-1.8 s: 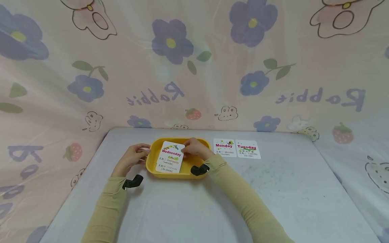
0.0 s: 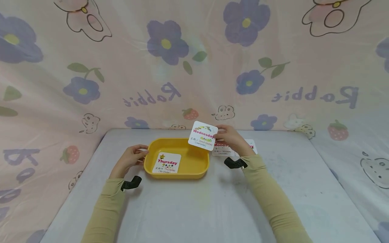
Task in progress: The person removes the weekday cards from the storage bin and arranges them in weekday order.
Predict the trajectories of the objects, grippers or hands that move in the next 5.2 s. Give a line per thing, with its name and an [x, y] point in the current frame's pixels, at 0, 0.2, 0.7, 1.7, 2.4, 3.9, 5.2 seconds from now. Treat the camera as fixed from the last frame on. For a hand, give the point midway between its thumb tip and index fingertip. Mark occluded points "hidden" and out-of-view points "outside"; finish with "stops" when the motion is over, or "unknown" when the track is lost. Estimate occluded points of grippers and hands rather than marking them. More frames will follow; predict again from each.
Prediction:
white Wednesday card: [203, 136] [208, 135] [226, 136] [262, 143] [271, 148] stops
right hand: [215, 132] [221, 131] [238, 131] [275, 137] [283, 143] [282, 146] [281, 147]

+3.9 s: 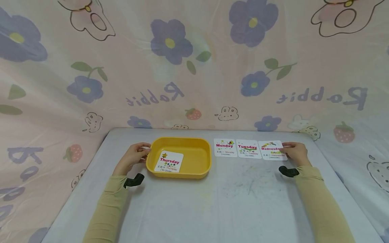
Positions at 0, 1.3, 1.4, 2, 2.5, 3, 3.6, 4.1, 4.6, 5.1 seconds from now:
right hand: [286, 148] [285, 149] [285, 149] [285, 147] [268, 139] [241, 138] [213, 140] [194, 148] [187, 147] [184, 149]

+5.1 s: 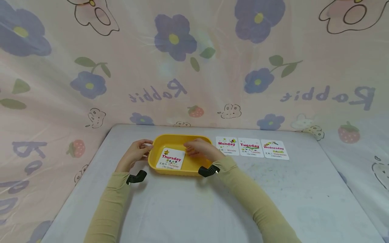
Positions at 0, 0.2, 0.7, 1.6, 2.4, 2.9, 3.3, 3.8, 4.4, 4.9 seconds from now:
white Thursday card: [171, 159] [171, 159] [171, 159] [170, 158] [170, 158] [171, 158] [171, 158] [172, 156] [175, 156] [178, 153]
right hand: [186, 146] [186, 146] [186, 146] [182, 151] [182, 153] [183, 152] [183, 152] [184, 152] [187, 150] [189, 147]

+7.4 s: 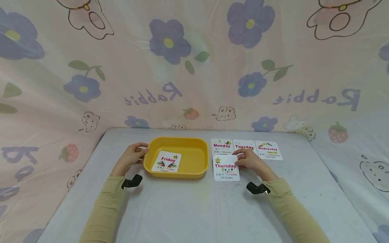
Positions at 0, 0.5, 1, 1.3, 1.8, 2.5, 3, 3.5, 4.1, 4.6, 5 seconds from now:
right hand: [236, 160] [237, 162] [237, 163] [237, 163] [238, 164] [238, 165] [238, 163] [235, 153] [220, 143] [200, 139] [190, 142]

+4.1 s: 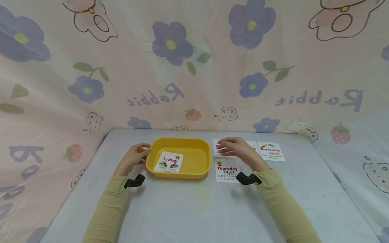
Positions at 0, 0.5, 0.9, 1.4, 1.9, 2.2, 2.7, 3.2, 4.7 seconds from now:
white Friday card: [169, 162] [169, 162] [169, 162] [169, 162] [169, 162] [169, 162] [169, 162] [167, 162] [178, 153]
right hand: [222, 144] [202, 140] [192, 142] [189, 145] [185, 148] [184, 148] [182, 151] [179, 155] [190, 145]

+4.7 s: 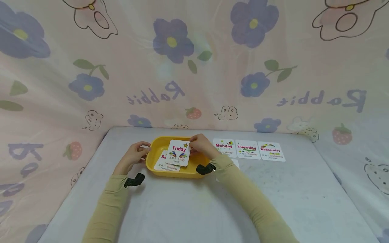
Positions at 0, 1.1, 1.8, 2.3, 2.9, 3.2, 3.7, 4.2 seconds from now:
white Friday card: [178, 153] [238, 150] [257, 171] stops
right hand: [190, 144] [248, 141] [267, 164] stops

